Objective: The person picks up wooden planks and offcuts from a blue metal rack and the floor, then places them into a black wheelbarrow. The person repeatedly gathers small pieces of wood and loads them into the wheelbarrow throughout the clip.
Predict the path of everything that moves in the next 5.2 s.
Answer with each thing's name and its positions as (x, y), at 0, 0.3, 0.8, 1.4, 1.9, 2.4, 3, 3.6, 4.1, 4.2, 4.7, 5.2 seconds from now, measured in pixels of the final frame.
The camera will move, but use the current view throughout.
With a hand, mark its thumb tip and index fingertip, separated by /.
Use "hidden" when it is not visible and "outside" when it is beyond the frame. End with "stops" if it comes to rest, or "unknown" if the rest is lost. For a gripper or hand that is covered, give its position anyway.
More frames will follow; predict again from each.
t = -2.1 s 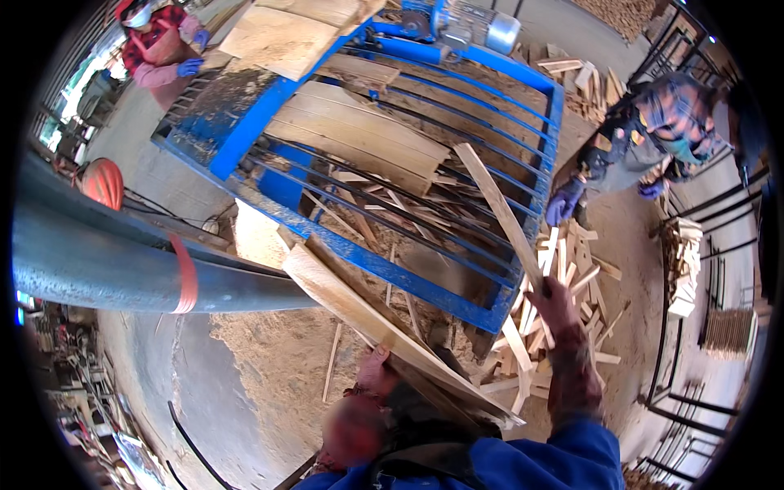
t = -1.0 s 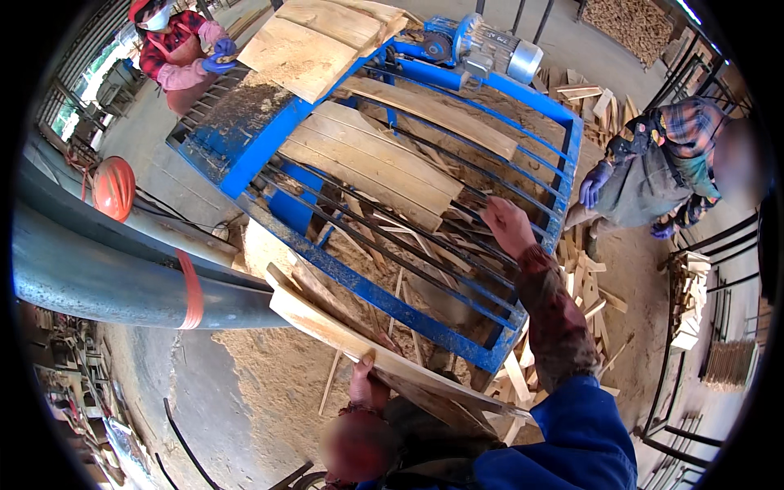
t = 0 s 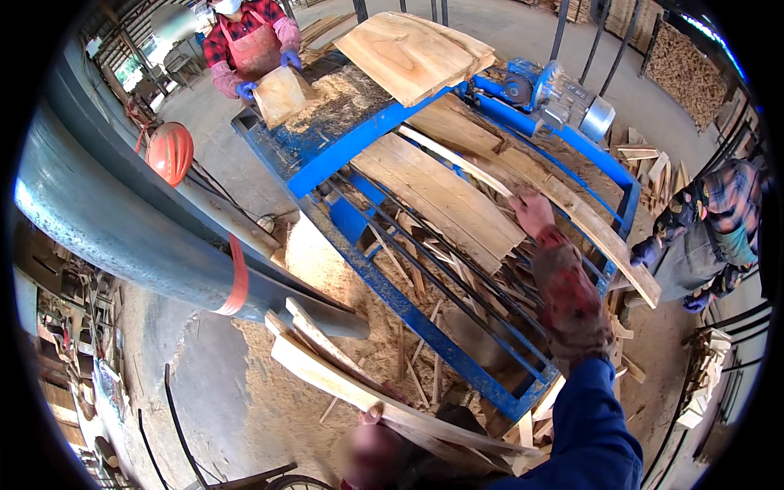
bundle of pale wooden offcuts: (386, 402) (391, 382) (425, 365) (421, 351) (413, 348) (414, 360) (427, 339) (401, 332) (402, 327) (401, 331) (391, 338) (378, 357)
narrow pale wooden strip: (341, 358) (350, 336) hidden hidden hidden hidden hidden hidden hidden hidden hidden hidden
tapered pale plank: (456, 160) (487, 217) (422, 329) (405, 330) (398, 329) (399, 336) (414, 315) hidden hidden hidden hidden hidden
notched pale plank: (456, 135) (456, 135) (456, 135) (456, 135) (456, 135) (565, 225) (571, 271) (390, 325) (385, 311) (381, 319) (375, 324) (364, 346)
left hand: (370, 404)/(381, 389) (394, 390)/(392, 374) (395, 370)/(418, 353) (413, 365)/(419, 345) (399, 357)/(407, 341) (400, 368)/(406, 353) (430, 360)/(430, 342) (387, 359)/(410, 339) (385, 349)/(395, 333) (384, 348)/(397, 331) (370, 358)/(401, 351) (362, 379)/(379, 390)
right hand: (510, 200)/(520, 208) (553, 305)/(554, 310) (489, 420)/(492, 410) (467, 437)/(471, 426) (530, 400)/(534, 390) (609, 283)/(613, 266) (589, 385)/(596, 377) (474, 413)/(485, 384) (474, 402)/(475, 380) (490, 374)/(492, 353) (549, 173)/(556, 176) (545, 157)/(551, 159)

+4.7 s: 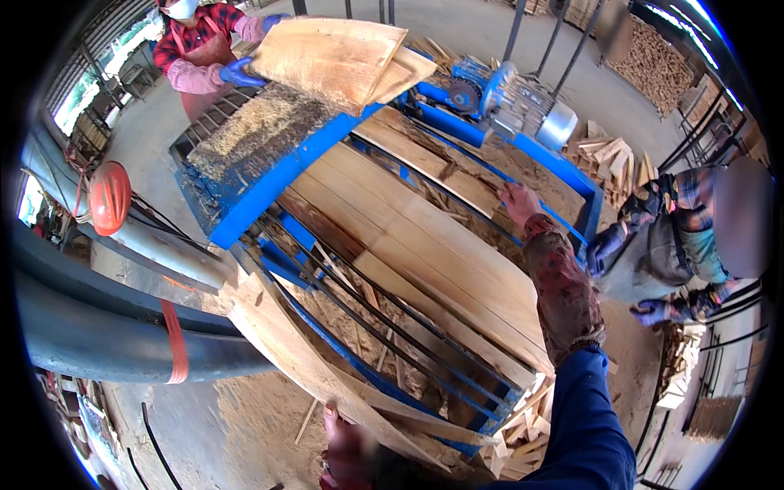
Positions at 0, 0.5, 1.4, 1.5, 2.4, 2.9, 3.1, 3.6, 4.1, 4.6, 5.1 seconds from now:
bundle of pale wooden offcuts: (337, 386) (329, 400) (333, 407) (329, 407) (344, 433) (355, 439) (361, 447) (393, 453) (390, 463) (340, 460) (293, 456)
notched pale plank: (318, 374) (313, 395) (313, 381) (311, 378) (306, 404) (310, 415) (308, 422) (323, 424) (324, 418) (327, 419) (312, 430)
pointed bark-covered offcut: (439, 152) (432, 139) (470, 351) (468, 357) (522, 361) (551, 346) (573, 360) (569, 426) (560, 473) outside outside
long pale edge plank: (441, 316) (441, 316) (441, 316) (441, 316) (469, 330) (515, 326) (536, 332) (586, 314) (578, 457) outside (339, 459)
left hand: (319, 408)/(348, 397) (317, 423)/(334, 433) (303, 415)/(325, 392) (296, 413)/(322, 393) (311, 442)/(331, 417) (322, 456)/(329, 427) (333, 471)/(349, 437) (366, 475)/(396, 447) (353, 469)/(382, 438) (315, 474)/(335, 448) (290, 489)/(311, 459)
right hand: (499, 192)/(508, 194) (494, 174)/(501, 176) (475, 455)/(489, 441) (471, 445)/(497, 423) (540, 387)/(549, 379) (542, 378)/(561, 358) (542, 367)/(551, 358) (528, 387)/(533, 375) (532, 486)/(535, 485) outside outside

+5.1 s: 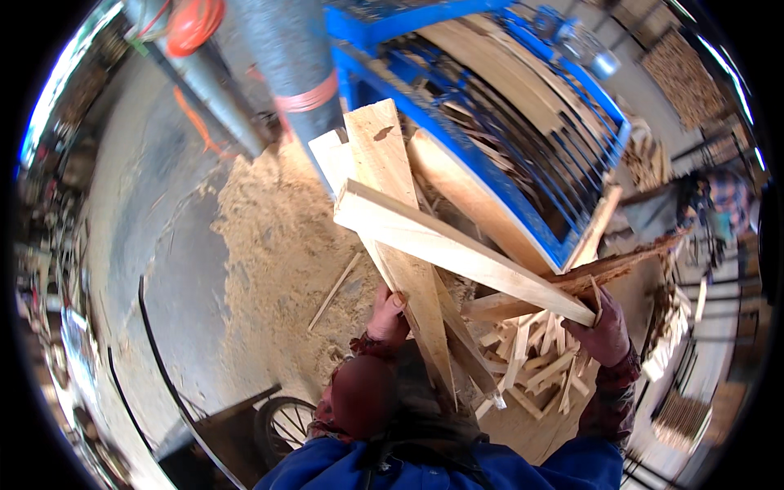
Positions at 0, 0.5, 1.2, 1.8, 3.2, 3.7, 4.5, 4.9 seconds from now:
bundle of pale wooden offcuts: (402, 251) (348, 303) (294, 386) outside hidden hidden hidden hidden
notched pale plank: (402, 245) (345, 305) (298, 382) outside hidden hidden hidden hidden
pointed bark-covered offcut: (576, 279) (502, 228) hidden hidden hidden hidden hidden hidden
long pale edge plank: (459, 251) (352, 235) (219, 287) outside hidden hidden hidden hidden
long bark-edged strip: hidden hidden hidden hidden hidden (582, 241) (577, 326) (474, 295)
left hand: (398, 295)/(411, 267) (373, 359)/(379, 315) (330, 417)/(322, 381) outside (345, 408)/(345, 401) (408, 371)/(404, 368) (449, 357)/(444, 345) (477, 364)/(480, 340)
right hand: (568, 323)/(580, 296) (508, 278)/(501, 232) (342, 367)/(318, 351) outside (436, 382)/(436, 374) (554, 276)/(569, 270) (566, 335)/(576, 325) (483, 342)/(495, 306)

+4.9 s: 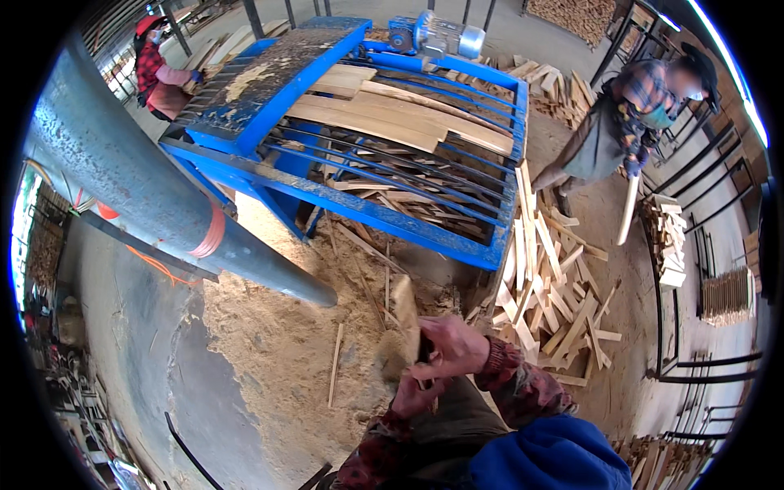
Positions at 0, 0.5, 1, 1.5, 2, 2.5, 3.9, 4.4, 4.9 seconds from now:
long bark-edged strip: (404, 331) (343, 257) (505, 138) (523, 121) (517, 102) (510, 144) (464, 113) (460, 97) (463, 111)
left hand: (447, 384)/(442, 362) (388, 261)/(399, 259) (458, 232)/(453, 232) (442, 244)/(441, 243) (441, 248)/(444, 248) (436, 247)/(439, 247) (438, 248)/(441, 247) (428, 249)/(434, 251) (431, 254)/(433, 247)
right hand: (410, 371)/(413, 337) (441, 328)/(437, 287) (569, 180)/(567, 171) (579, 131)/(581, 129) (571, 96)/(581, 93) (574, 184)/(567, 169) (515, 145)/(518, 146) (495, 90)/(501, 87) (498, 136)/(492, 118)

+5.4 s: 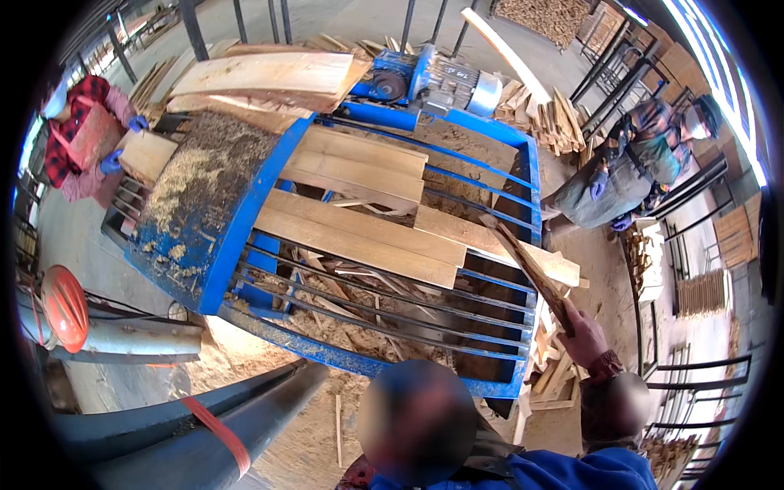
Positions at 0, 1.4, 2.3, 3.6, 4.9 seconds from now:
long bark-edged strip: (533, 272) (441, 406) (368, 404) (368, 411) (365, 413)
left hand: (451, 388)/(452, 383) (448, 409)/(462, 398) (421, 416)/(430, 415) (421, 415)/(427, 411) (414, 411)/(419, 407)
right hand: (563, 337)/(568, 300) (499, 445)/(494, 423) (452, 468)/(444, 443) (459, 383)/(456, 373) (452, 392)/(447, 383)

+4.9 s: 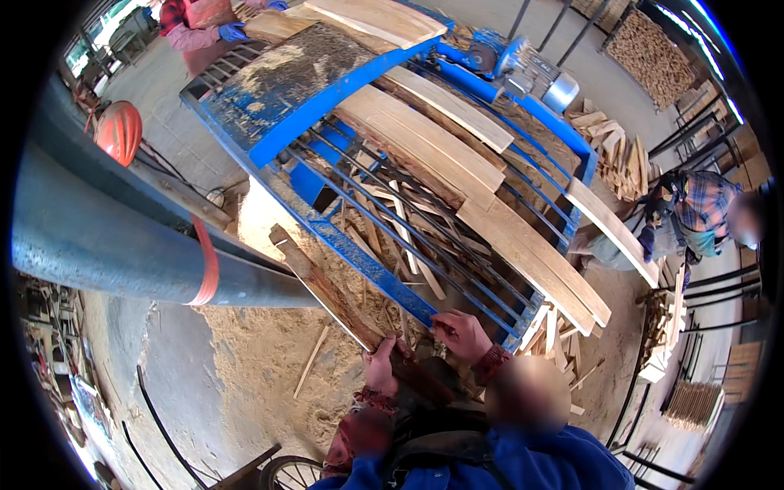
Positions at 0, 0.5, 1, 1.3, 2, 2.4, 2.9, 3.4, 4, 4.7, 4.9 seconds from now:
long bark-edged strip: (345, 316) (357, 310) (353, 328) (367, 312) (390, 298) (388, 313) (381, 304) (376, 300) stops
dark bark-covered slab: (447, 125) (447, 125) (466, 132) (540, 171) (429, 297) (414, 317) (400, 305) (393, 299) stops
left hand: (392, 335)/(398, 335) (398, 337)/(406, 337) (397, 348)/(404, 347) (414, 343)/(419, 342) (415, 322)/(441, 320) (431, 336)/(436, 330) (430, 331)/(435, 333) stops
right hand: (436, 330)/(435, 320) (527, 203)/(532, 194) (521, 170)/(520, 175) (597, 202)/(590, 200) (500, 361)/(497, 356) (475, 392)/(476, 380) (461, 392)/(462, 366) (442, 396)/(451, 352) (439, 397)/(450, 355) stops

